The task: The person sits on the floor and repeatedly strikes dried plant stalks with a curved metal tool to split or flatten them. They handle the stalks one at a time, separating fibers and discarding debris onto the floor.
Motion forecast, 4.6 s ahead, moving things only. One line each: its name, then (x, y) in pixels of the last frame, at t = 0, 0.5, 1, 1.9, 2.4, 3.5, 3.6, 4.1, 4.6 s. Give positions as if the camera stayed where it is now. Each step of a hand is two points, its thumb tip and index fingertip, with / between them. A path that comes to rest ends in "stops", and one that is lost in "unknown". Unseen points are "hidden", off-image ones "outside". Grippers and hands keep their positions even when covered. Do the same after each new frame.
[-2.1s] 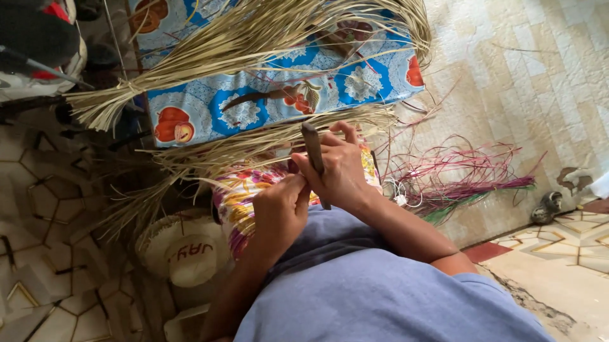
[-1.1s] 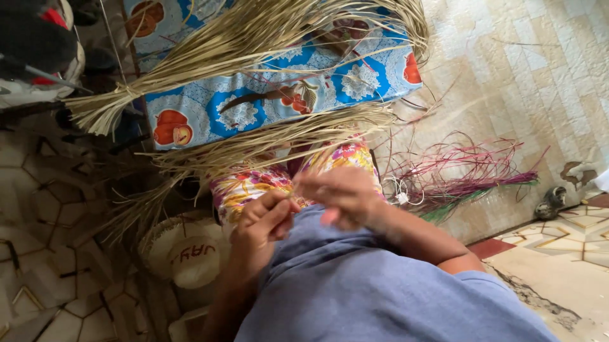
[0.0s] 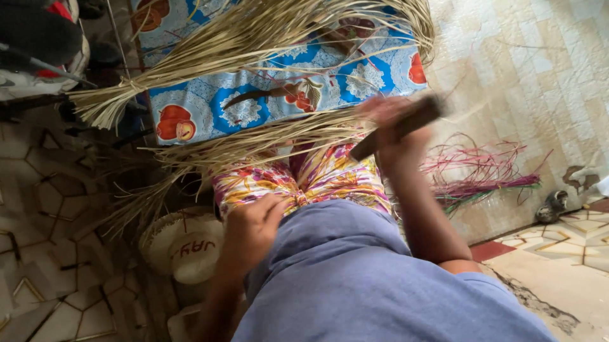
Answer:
dark flat scraping stick: (398, 127) (323, 143) (370, 114) (371, 101) (455, 70) (399, 144) (428, 120) (408, 115) (328, 156)
dried straw strip: (319, 161) (308, 178) (311, 147) (325, 172) (309, 190) (338, 178) (342, 175) (310, 145) (310, 171)
left hand: (284, 204)/(285, 211) (308, 201)/(306, 208) (208, 201)/(205, 183) (293, 226)/(288, 236) (216, 274)/(217, 281) (316, 217)/(317, 226) (298, 224)/(299, 228) (266, 203)/(265, 215) (308, 195)/(303, 206)
right hand: (376, 107)/(372, 114) (305, 141)/(323, 151) (357, 97)/(358, 120) (355, 79)/(364, 108) (447, 45)/(441, 73) (372, 131)/(372, 142) (407, 104)/(393, 116) (402, 91)/(390, 102) (304, 142)/(323, 163)

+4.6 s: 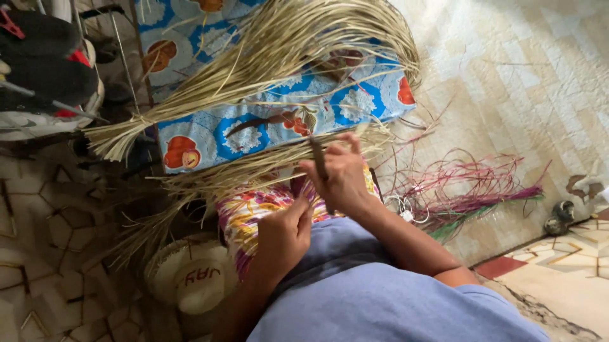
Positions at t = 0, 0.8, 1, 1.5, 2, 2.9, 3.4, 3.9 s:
dark flat scraping stick: (323, 173) (314, 165) (311, 171) (335, 146) (370, 112) (355, 166) (352, 151) (284, 184)
dried straw strip: (307, 188) (296, 181) (297, 184) (314, 204) (322, 204) (309, 205) (291, 181) (285, 203)
left hand: (306, 211)/(302, 222) (305, 198)/(297, 187) (309, 197)/(304, 198) (306, 244)/(299, 258) (286, 276)/(279, 291) (302, 240)/(302, 251) (275, 238)/(277, 249) (287, 212)/(288, 217)
right hand: (300, 161)/(319, 179) (294, 159)/(313, 176) (289, 163)/(310, 184) (320, 130)/(330, 157) (359, 93)/(371, 116) (322, 157)/(331, 169) (340, 134)/(338, 147) (267, 190)/(284, 195)

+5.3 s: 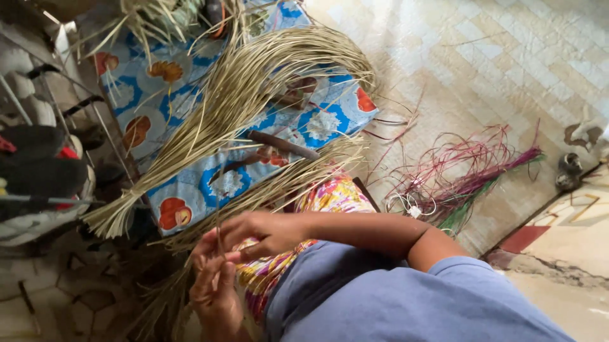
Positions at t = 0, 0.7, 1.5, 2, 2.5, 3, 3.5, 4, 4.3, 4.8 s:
dried straw strip: (222, 247) (210, 285) (242, 237) (243, 234) (262, 218) (236, 221) (252, 226) (251, 221) (254, 220) (252, 214)
left hand: (229, 264)/(236, 259) (159, 303)/(142, 308) (230, 230)/(243, 239) (136, 261)/(140, 262) (251, 209)/(252, 210) (161, 219)/(173, 222) (230, 207)/(233, 206) (231, 205)/(235, 205) (229, 203)/(234, 204) (180, 222)/(177, 222)
right hand: (231, 262)/(226, 264) (262, 268)/(266, 275) (262, 240)/(267, 242) (366, 191)/(370, 196) (264, 222)/(266, 218) (291, 224)/(301, 227) (273, 217)/(276, 223) (270, 225)/(281, 233) (273, 227)/(278, 231) (310, 187)/(309, 187)

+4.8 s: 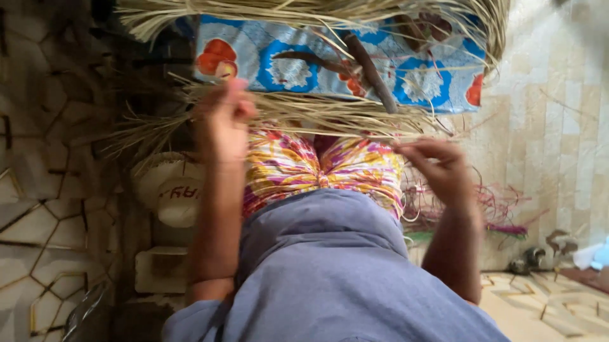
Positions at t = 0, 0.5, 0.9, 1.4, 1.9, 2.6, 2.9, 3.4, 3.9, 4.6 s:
dried straw strip: (319, 133) (293, 113) (355, 136) (366, 136) (351, 134) hidden hidden hidden hidden hidden
left hand: (239, 87)/(235, 85) (109, 90)/(119, 90) (351, 141)/(354, 136) (344, 140)/(342, 140) (283, 113)/(281, 112) (245, 112)/(248, 101) (259, 121)/(261, 111) (250, 133)/(254, 126) (258, 140)/(261, 135) (268, 143)/(272, 138)
right hand: (395, 149)/(393, 149) (438, 145)/(437, 143) (357, 141)/(358, 141) (392, 138)/(391, 139) (444, 128)/(443, 132) (452, 106)/(454, 103) (412, 80)/(414, 71) (403, 63)/(409, 57) (428, 76)/(426, 71) (429, 68)/(426, 64)

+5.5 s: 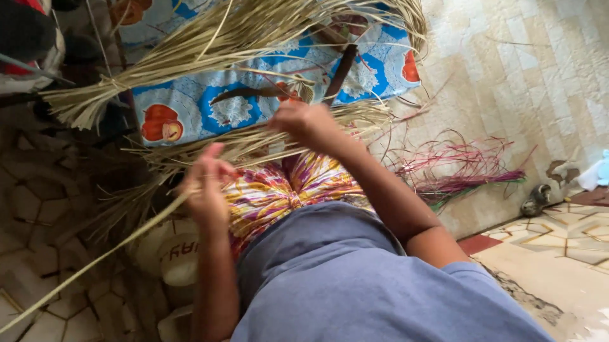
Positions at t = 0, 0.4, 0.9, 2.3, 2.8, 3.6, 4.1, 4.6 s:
dark flat scraping stick: (340, 76) (307, 99) (288, 94) (309, 166) (350, 92) (367, 177) (334, 178) (399, 71)
dried straw strip: (157, 219) (220, 109) (264, 106) (325, 109) (305, 171) (271, 135) (289, 195) (312, 167)
left hand: (211, 158)/(217, 144) (167, 175)/(181, 166) (247, 155)/(252, 153) (288, 183)/(286, 187) (288, 213)/(288, 222) (239, 211)/(245, 216) (285, 204)/(290, 209) (265, 248)/(270, 256)
right hand: (277, 140)/(272, 129) (297, 94)/(298, 94) (297, 107)/(287, 102) (275, 168)/(295, 172) (317, 85)/(306, 97) (333, 145)/(315, 139) (291, 182)/(290, 176) (368, 61)/(366, 90)

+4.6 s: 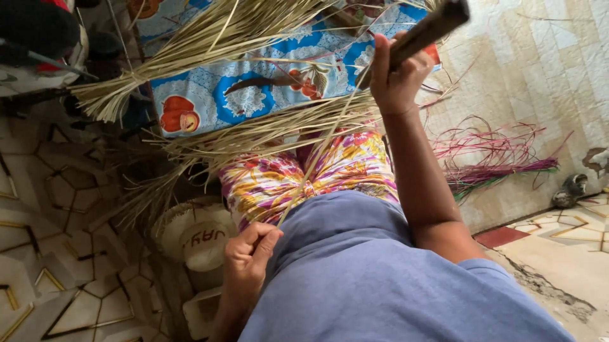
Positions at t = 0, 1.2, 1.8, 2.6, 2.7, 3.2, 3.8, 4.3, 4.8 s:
dark flat scraping stick: (411, 44) (368, 51) (345, 146) (281, 180) (284, 151) (449, 31) (329, 149) (333, 142) (377, 44)
dried straw strip: (322, 152) (287, 145) (302, 184) (343, 198) (327, 197) (324, 163) (297, 158) (300, 158) (329, 148)
left hand: (276, 233)/(281, 242) (266, 217)/(275, 224) (289, 199)/(297, 203) (277, 184)/(273, 177) (254, 168)/(245, 151) (279, 194)/(279, 194) (303, 166)/(302, 170) (310, 167)/(306, 172) (300, 206)/(301, 212)
right hand: (379, 37)/(378, 69) (325, 51)/(338, 59) (317, 124)/(329, 130) (293, 192)/(293, 192) (289, 181)/(280, 176) (373, 82)/(366, 74) (298, 158)/(291, 157) (299, 151)/(318, 165) (351, 44)/(361, 72)

